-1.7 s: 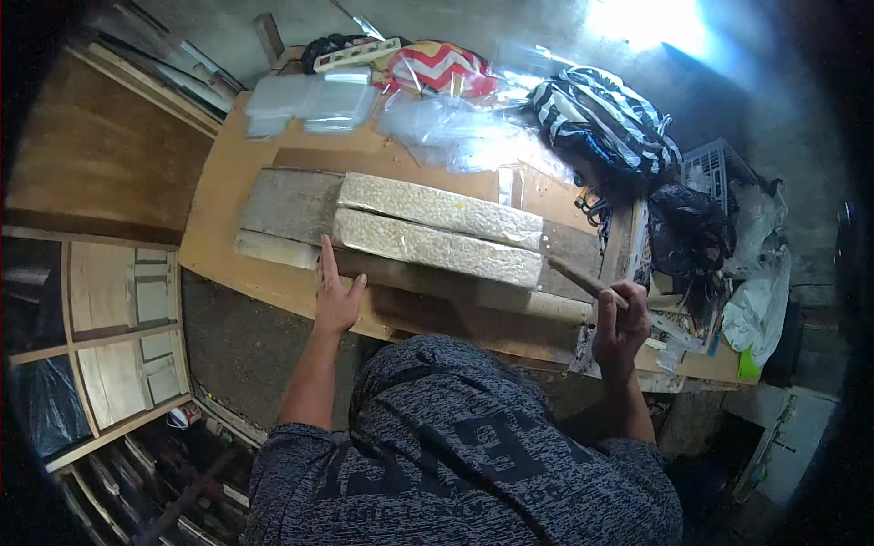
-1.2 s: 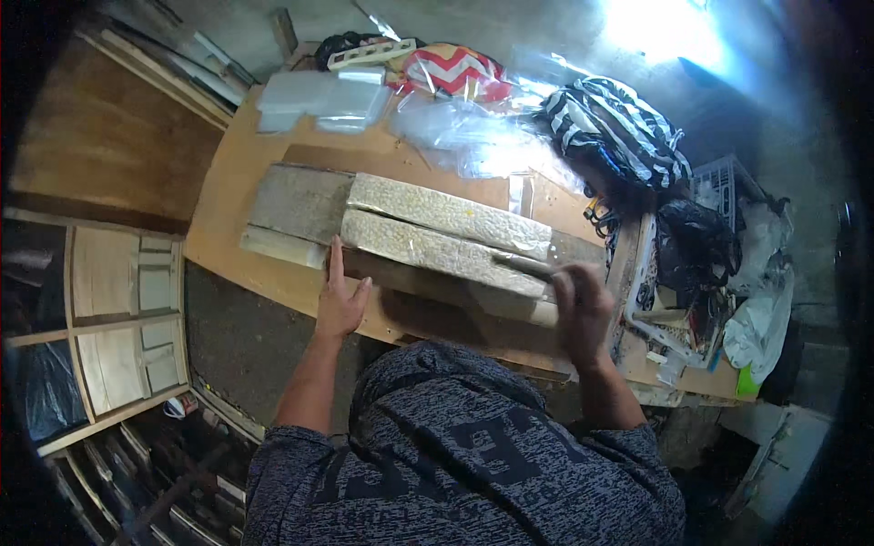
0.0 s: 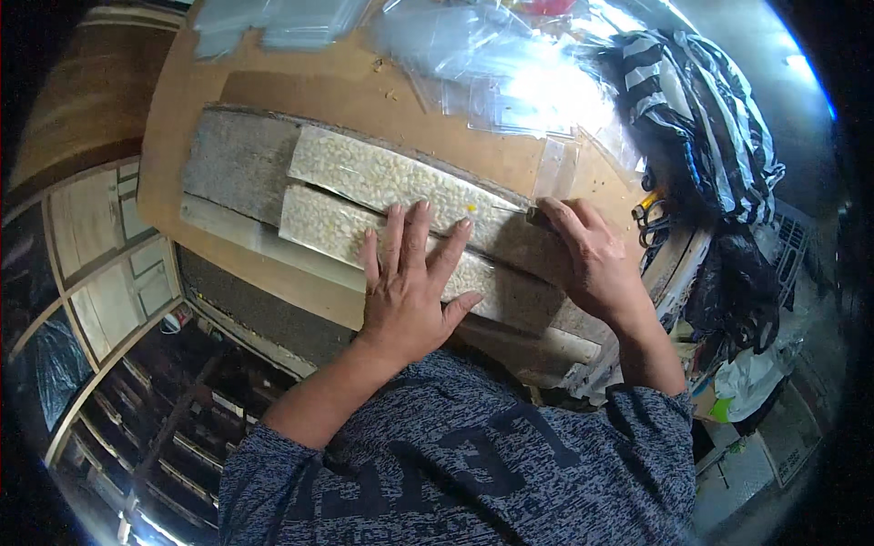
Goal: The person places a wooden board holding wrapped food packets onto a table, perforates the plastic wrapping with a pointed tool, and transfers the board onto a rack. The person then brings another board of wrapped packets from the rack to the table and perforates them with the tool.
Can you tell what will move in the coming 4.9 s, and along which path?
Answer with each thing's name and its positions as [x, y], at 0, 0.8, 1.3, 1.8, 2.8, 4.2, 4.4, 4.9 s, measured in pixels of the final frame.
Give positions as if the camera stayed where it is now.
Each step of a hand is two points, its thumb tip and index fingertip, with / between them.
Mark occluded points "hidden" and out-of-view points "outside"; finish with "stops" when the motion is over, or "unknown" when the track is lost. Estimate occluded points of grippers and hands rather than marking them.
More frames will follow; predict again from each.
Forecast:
pointed tool with wooden handle: [549, 221] [551, 230] [555, 230] [564, 213] [571, 222] [567, 203] [569, 205] [577, 210]
left hand: [472, 292]/[462, 221] [466, 276]/[472, 205] [466, 279]/[469, 208] [466, 267]/[454, 197] [453, 279]/[460, 202] [452, 299]/[450, 226] [453, 307]/[447, 234] [446, 311]/[443, 240]
right hand: [554, 239]/[537, 191] [527, 227]/[506, 187] [524, 227]/[503, 187] [516, 224]/[495, 195] [523, 228]/[504, 195] [506, 247]/[494, 217] [505, 253]/[494, 225] [513, 261]/[500, 230]

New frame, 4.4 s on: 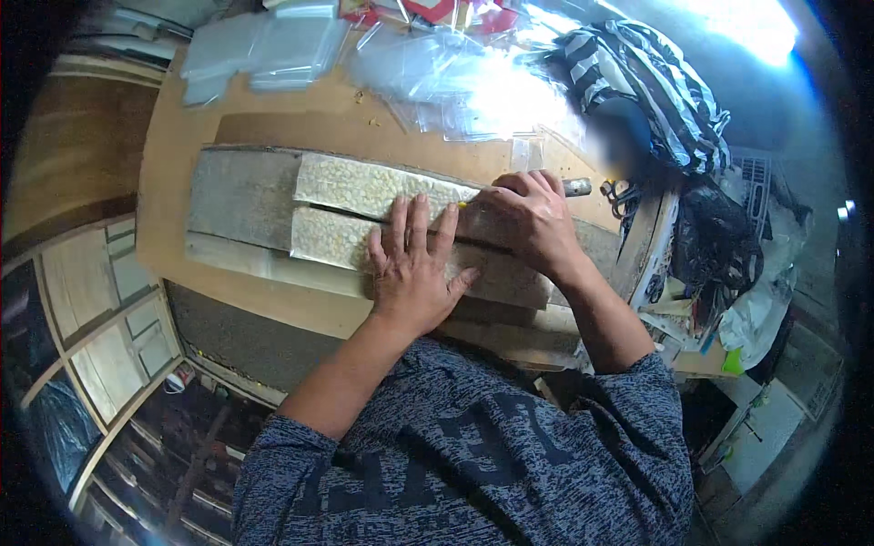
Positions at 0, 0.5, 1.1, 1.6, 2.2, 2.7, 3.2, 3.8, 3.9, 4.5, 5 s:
pointed tool with wooden handle: [544, 191] [552, 194] [569, 203] [551, 215] [572, 202] [591, 192] [602, 206] stops
left hand: [465, 268]/[451, 203] [460, 273]/[449, 208] [470, 278]/[460, 216] [422, 275]/[394, 207] [368, 287]/[322, 219] [328, 325]/[286, 264] [382, 315]/[356, 242] [372, 322]/[354, 257] [354, 341]/[325, 280] [254, 420]/[232, 383] [270, 395]/[278, 389]
right hand: [498, 213]/[486, 192] [506, 217]/[491, 193] [525, 212]/[518, 192] [559, 255]/[559, 232] [644, 267]/[650, 259] [625, 272]/[644, 240] [533, 342]/[549, 296] [490, 329]/[501, 285] [531, 356]/[567, 309] [595, 386]/[603, 371] [571, 402]/[557, 415]

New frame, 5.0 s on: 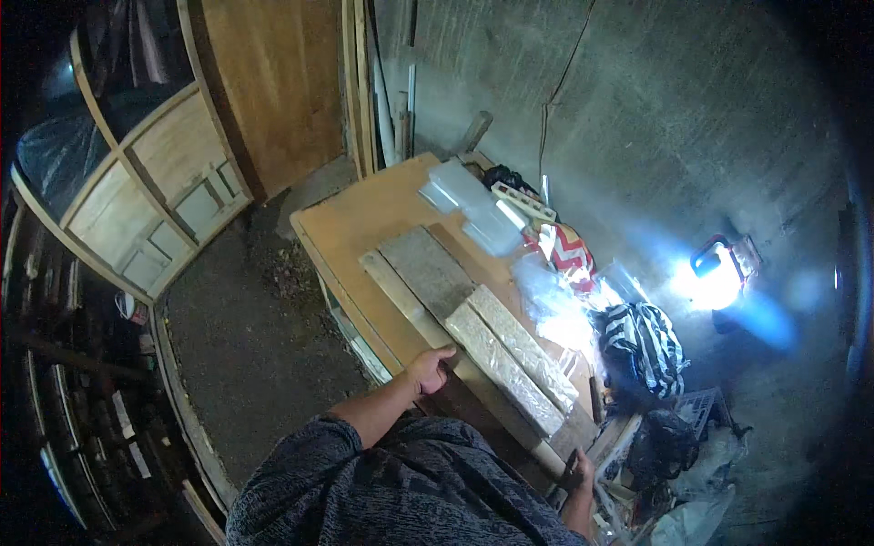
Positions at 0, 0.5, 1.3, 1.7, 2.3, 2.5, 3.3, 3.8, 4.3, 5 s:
long wooden board with two wrapped packets: [489, 348] [471, 348] [275, 367] [150, 414] [51, 429] hidden hidden hidden hidden hidden
left hand: [449, 343]/[452, 346] [426, 355]/[428, 354] [192, 445]/[198, 434] [92, 489]/[92, 484] unknown
right hand: [583, 442]/[573, 453] [582, 443]/[573, 447] [433, 408]/[424, 394] [168, 452]/[174, 435] unknown

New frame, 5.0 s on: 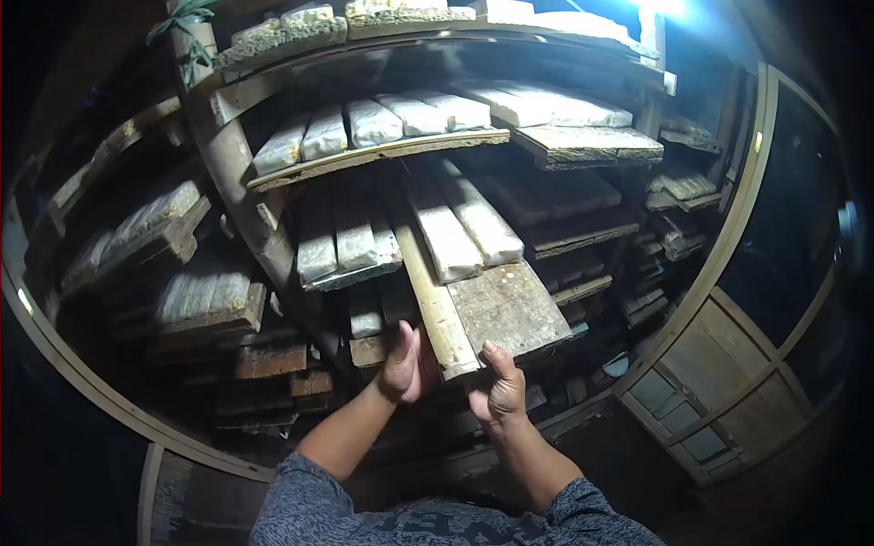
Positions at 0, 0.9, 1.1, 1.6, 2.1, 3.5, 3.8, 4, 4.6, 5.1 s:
long wooden board with two wrapped packets: [457, 246] [449, 223] [450, 218] [454, 245] stops
left hand: [402, 314]/[459, 308] [445, 294]/[450, 270] [406, 268]/[442, 264] [440, 402]/[435, 397] [640, 465]/[642, 440] [753, 413]/[779, 395] [739, 327]/[744, 349] [732, 324]/[749, 313] [790, 337]/[792, 350] [777, 309]/[785, 311]
right hand: [490, 343]/[484, 335] [497, 285]/[492, 283] [497, 262]/[483, 261] [554, 513]/[563, 511] [603, 525]/[602, 523] [654, 535]/[650, 540] [676, 466]/[674, 469] [679, 445]/[675, 449] [695, 457]/[693, 461] [693, 444]/[690, 448]

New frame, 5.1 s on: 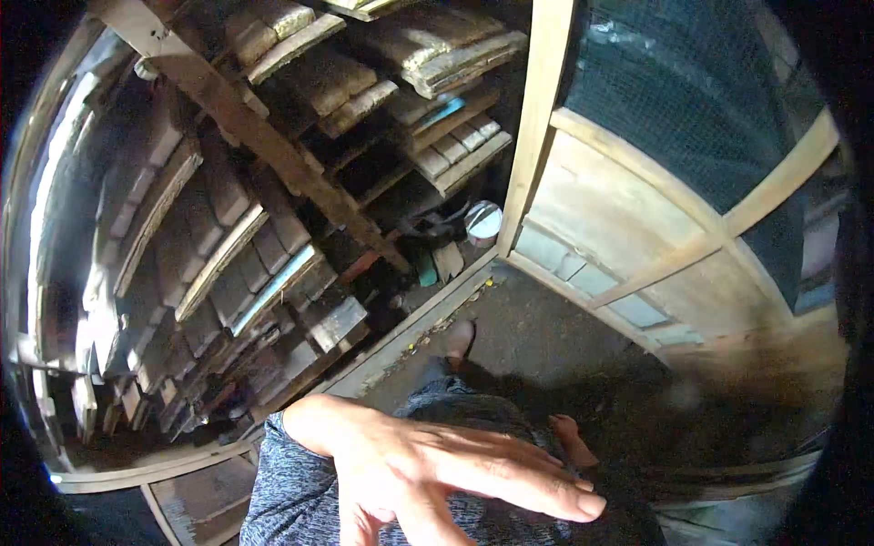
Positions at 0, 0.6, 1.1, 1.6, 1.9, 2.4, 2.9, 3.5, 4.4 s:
blue-edged board with four wrapped packets: [430, 106] [430, 106] [430, 106] [430, 106] [437, 115] [423, 117] [430, 114] [435, 121] [429, 126]
left hand: outside [336, 140]/[393, 147] [362, 152]/[400, 164] [370, 163]/[402, 173] [378, 138]/[398, 147] [380, 102]/[392, 119] [397, 93]/[410, 114] [381, 120]/[396, 132] [371, 103]/[386, 105]
right hand: [548, 414]/[550, 414] [475, 158]/[477, 171] [446, 77]/[453, 94] [445, 81]/[443, 84] [450, 83]/[447, 87] [436, 86]/[438, 89] [442, 85]/[443, 88] [436, 97]/[444, 97] [452, 87]/[450, 90]

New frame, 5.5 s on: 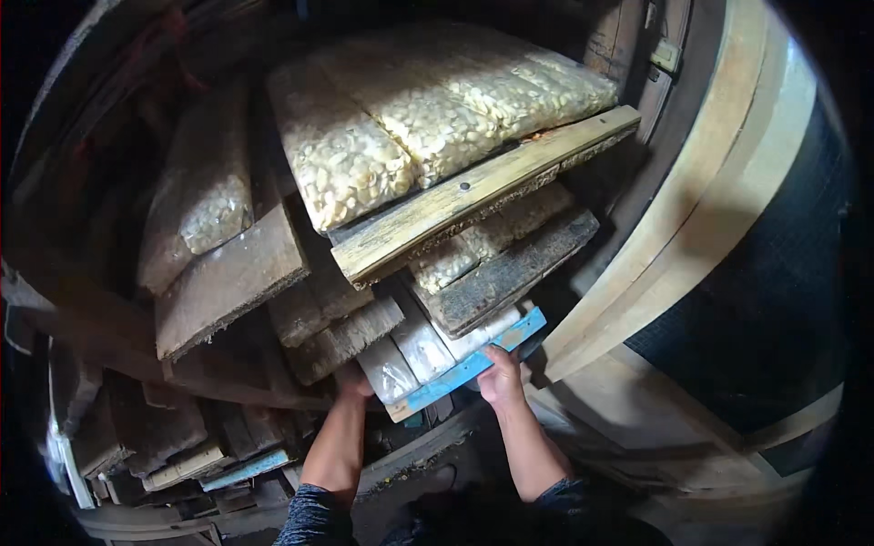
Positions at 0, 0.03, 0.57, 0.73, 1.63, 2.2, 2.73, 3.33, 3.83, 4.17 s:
blue-edged board with four wrapped packets: [426, 341] [425, 346] [439, 403] [446, 423] outside hidden hidden hidden hidden hidden
left hand: [335, 331]/[363, 318] [333, 333]/[362, 318] [309, 373]/[364, 358] [312, 400]/[374, 387] outside unknown
right hand: [490, 346]/[498, 322] [492, 352]/[500, 328] [521, 449]/[522, 423] [535, 481]/[537, 450] outside unknown

